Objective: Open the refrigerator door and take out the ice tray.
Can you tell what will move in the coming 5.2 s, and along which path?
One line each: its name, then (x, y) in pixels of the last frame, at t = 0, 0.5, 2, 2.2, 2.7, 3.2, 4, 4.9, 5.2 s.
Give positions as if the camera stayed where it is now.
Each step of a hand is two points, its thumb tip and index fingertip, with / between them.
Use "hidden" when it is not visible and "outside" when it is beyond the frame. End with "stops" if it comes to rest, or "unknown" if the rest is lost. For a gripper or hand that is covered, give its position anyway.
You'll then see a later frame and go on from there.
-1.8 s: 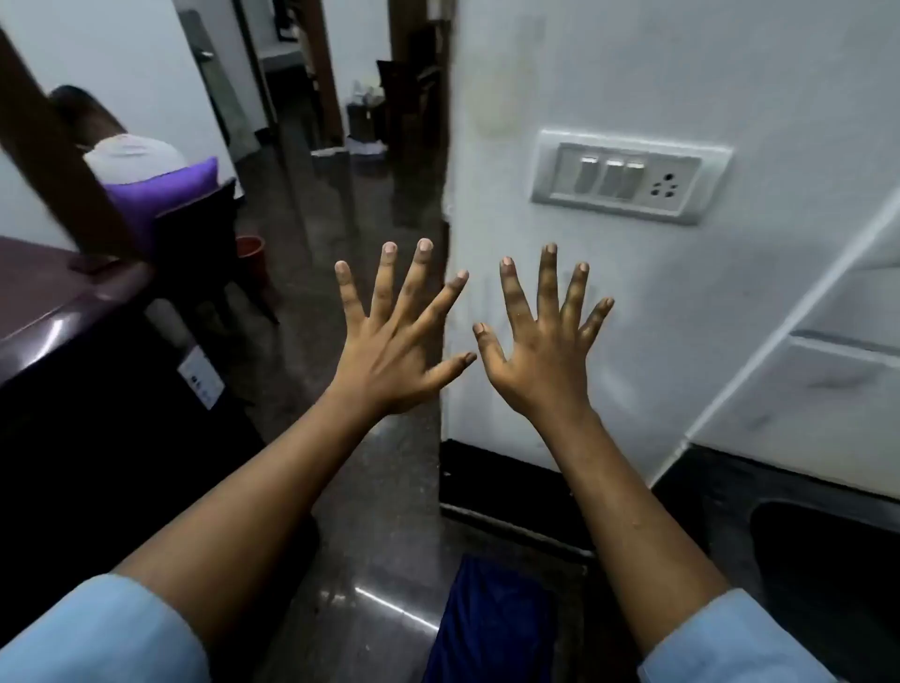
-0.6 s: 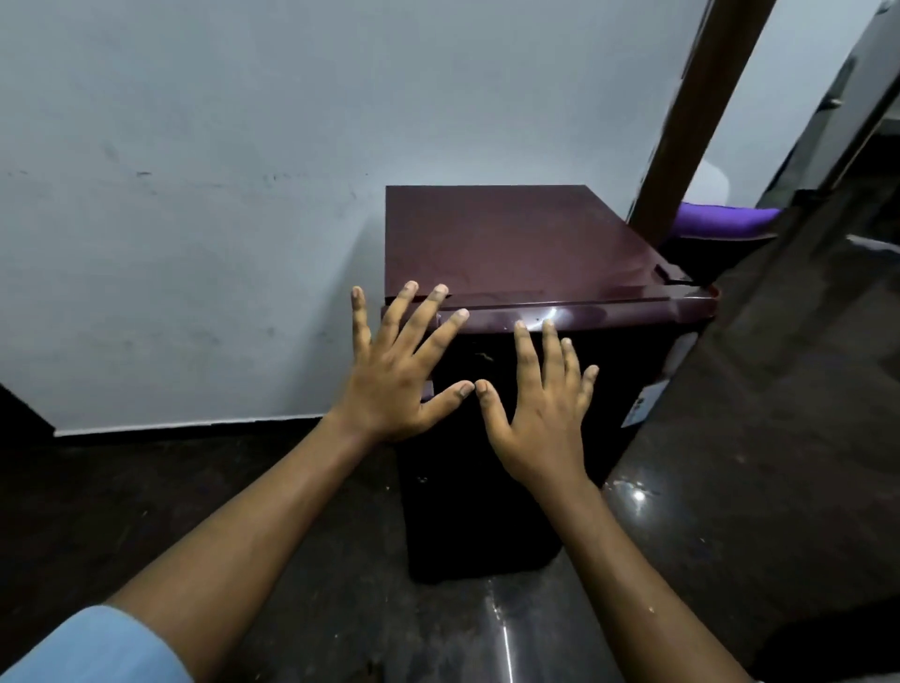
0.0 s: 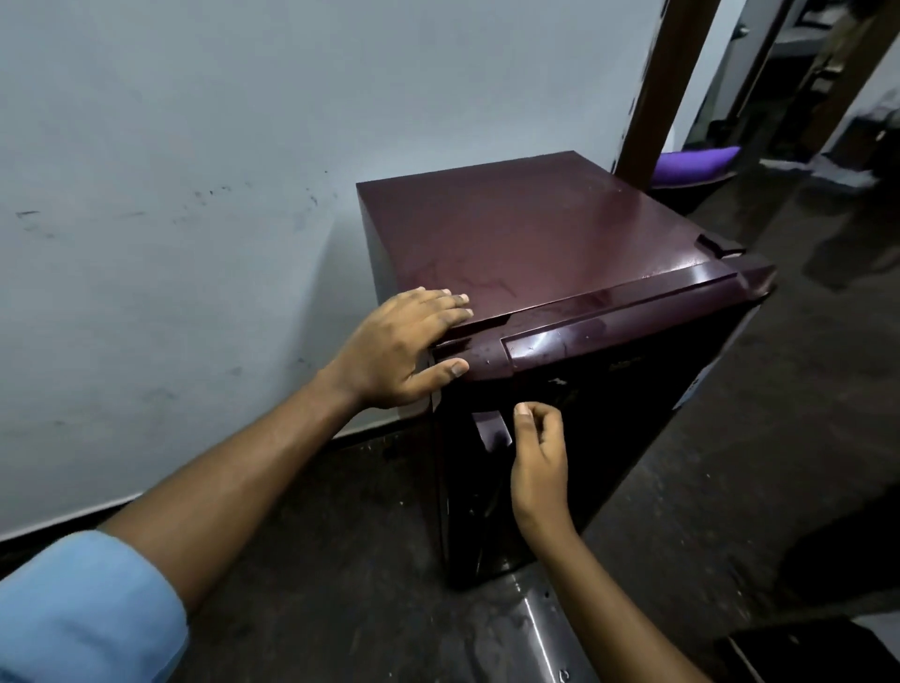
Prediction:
maroon refrigerator door: (591, 415) (588, 401) (611, 413) (623, 407) (628, 461) (653, 474) (757, 536) (854, 522) (875, 523)
left hand: (461, 356)/(462, 311) (447, 364)/(477, 297) (509, 341)/(530, 303) (571, 364)/(611, 334) (642, 420)/(680, 402) (724, 473)/(771, 452) outside outside outside
right hand: (523, 407)/(514, 408) (524, 403)/(496, 434) (562, 473)/(531, 517) (577, 480)/(552, 531) (655, 520)/(663, 486) (615, 544)/(698, 509) (868, 617)/outside outside outside

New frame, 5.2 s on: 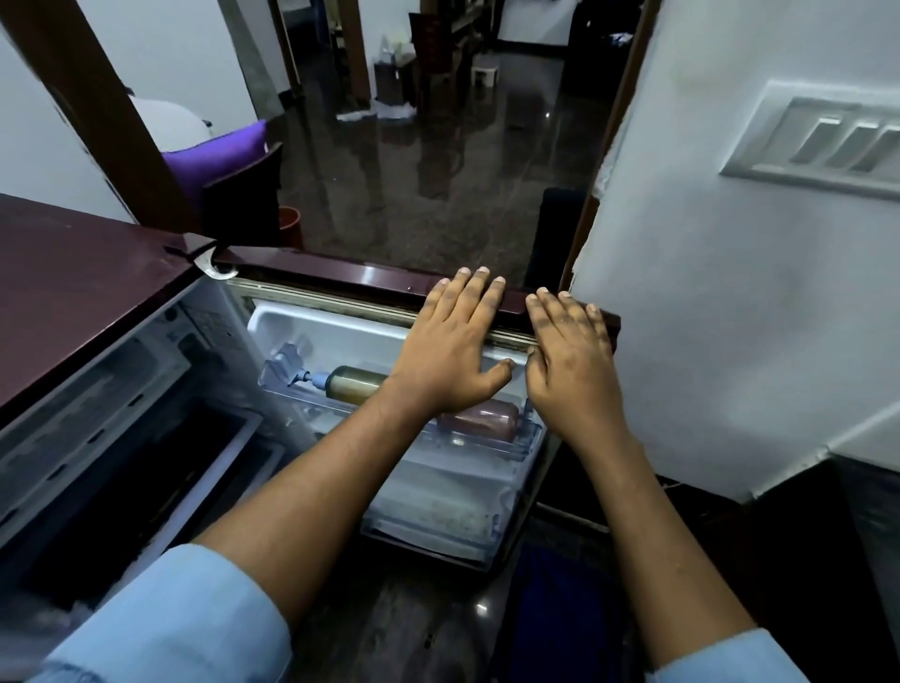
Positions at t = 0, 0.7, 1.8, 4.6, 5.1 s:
maroon refrigerator door: (415, 415) (423, 416) (446, 402) stops
left hand: (509, 359)/(493, 277) (511, 354)/(495, 271) (367, 369)/(334, 298) unknown
right hand: (538, 348)/(539, 294) (536, 343)/(541, 288) (389, 343)/(377, 293) unknown

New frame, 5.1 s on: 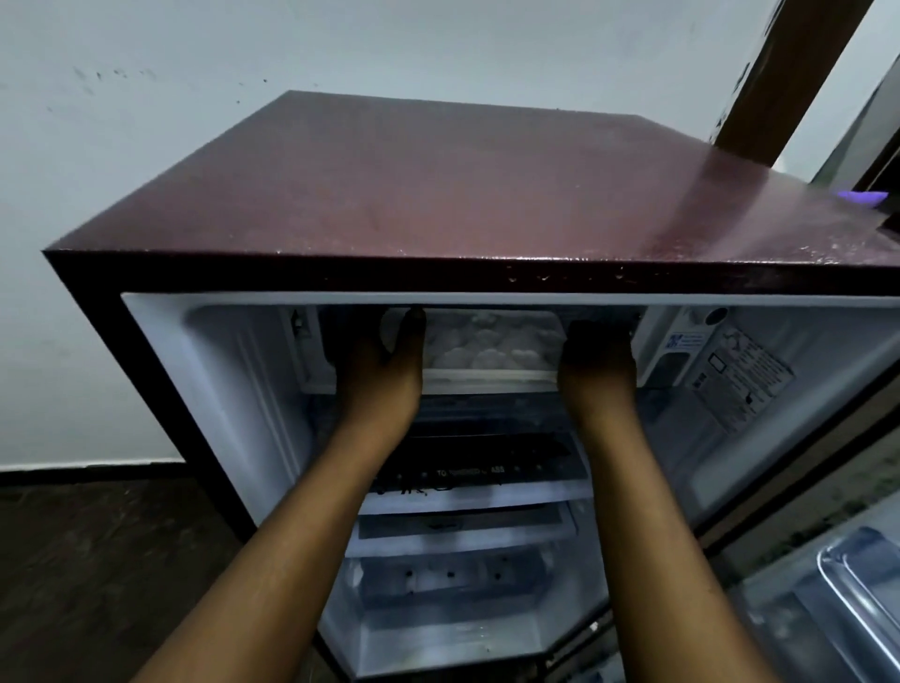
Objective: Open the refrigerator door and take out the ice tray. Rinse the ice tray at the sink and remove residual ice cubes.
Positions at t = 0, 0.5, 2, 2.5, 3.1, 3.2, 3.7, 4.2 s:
white ice tray: (481, 342) (491, 406) hidden hidden hidden hidden hidden hidden
left hand: (409, 306)/(384, 286) (367, 371)/(371, 360) (482, 580)/(529, 539) unknown
right hand: (586, 347)/(578, 336) (618, 418)/(614, 381) unknown

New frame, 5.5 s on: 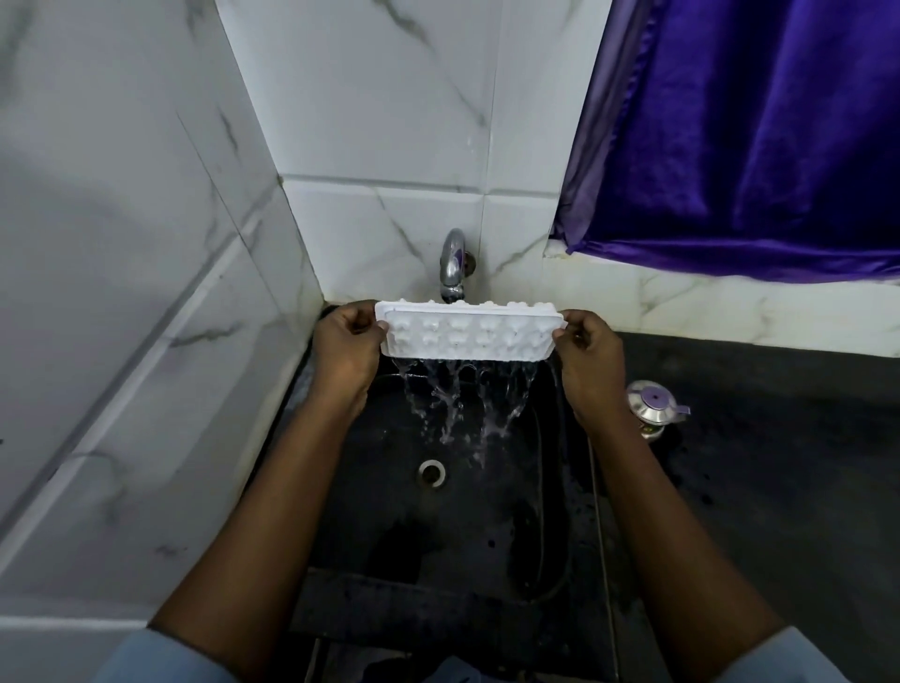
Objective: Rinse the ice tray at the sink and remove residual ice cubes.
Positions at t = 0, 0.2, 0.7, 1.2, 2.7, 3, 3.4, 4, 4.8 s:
white ice tray: (470, 331) (469, 321) (476, 322) (469, 315) (479, 295) (479, 303) (479, 314) (462, 356) (437, 346)
left hand: (384, 329)/(386, 312) (379, 328)/(379, 312) (369, 339)/(377, 321) (336, 333)/(345, 316) (318, 337)/(334, 316) (324, 347)/(338, 329) (344, 341)/(349, 324) (359, 354)/(369, 342) (348, 330)/(379, 336)
right hand: (560, 334)/(558, 317) (566, 325)/(565, 312) (582, 338)/(581, 311) (595, 346)/(593, 309) (628, 330)/(626, 308) (622, 332)/(621, 314) (606, 325)/(609, 294) (564, 334)/(560, 310) (466, 274)/(471, 288)

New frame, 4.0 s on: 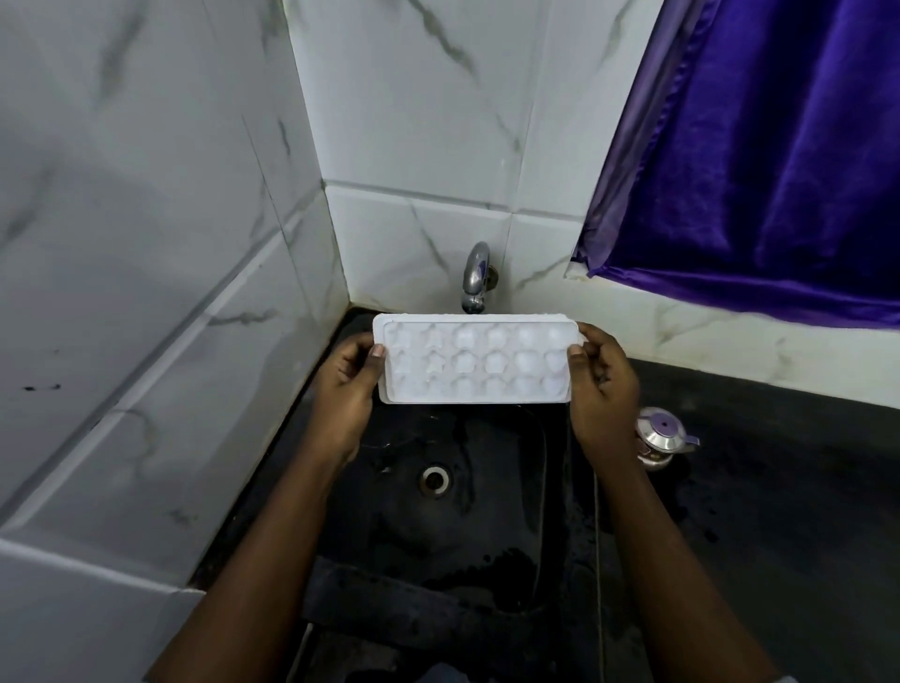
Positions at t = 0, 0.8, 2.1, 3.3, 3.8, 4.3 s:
white ice tray: (477, 359) (453, 352) (427, 344) (434, 342) (435, 343) (464, 351)
left hand: (380, 349)/(390, 338) (371, 327)/(399, 337) (351, 322)/(379, 331) (356, 319)/(381, 328) (356, 320)/(384, 327) (387, 325)/(418, 335)
right hand: (576, 347)/(574, 324) (488, 286)/(491, 301) (469, 293)/(469, 299) (472, 298)/(474, 300) (471, 295)/(473, 301) (534, 306)/(514, 335)

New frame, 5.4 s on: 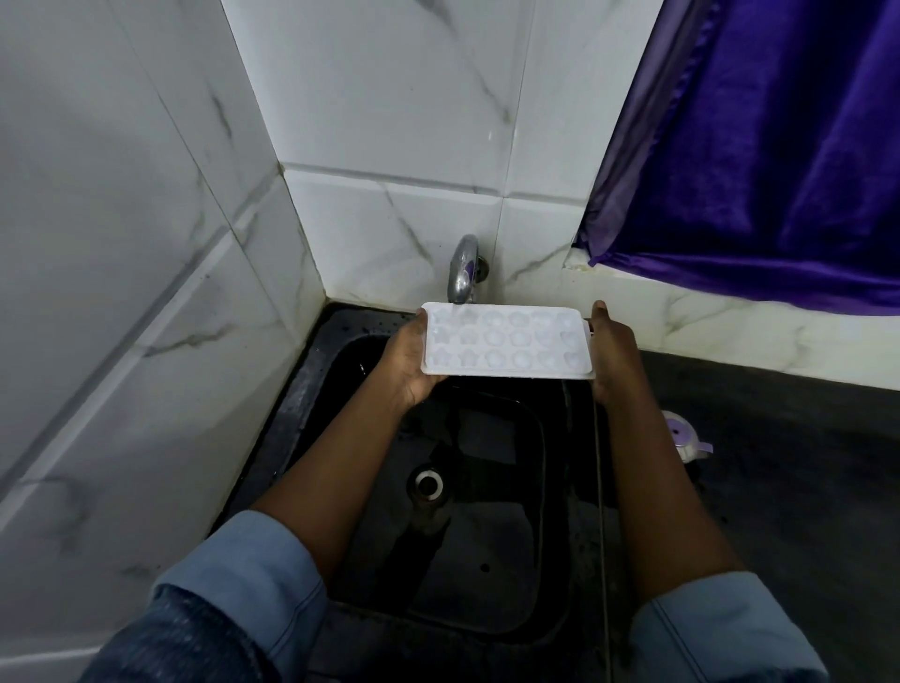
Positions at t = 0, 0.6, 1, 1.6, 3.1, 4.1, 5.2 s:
white ice tray: (506, 342) (446, 341) (405, 345) (390, 333) (510, 328) (457, 378) (367, 403)
left hand: (430, 309)/(460, 320) (362, 315)/(396, 322) (322, 327)/(353, 330) (306, 319)/(342, 320) (425, 295)/(456, 305) (371, 350)/(407, 360) (272, 394)/(306, 394)
right hand: (600, 305)/(577, 327) (529, 305)/(512, 321) (473, 331)/(459, 334) (464, 322)/(451, 320) (583, 331)/(572, 323) (539, 373)/(524, 364) (446, 290)/(457, 296)

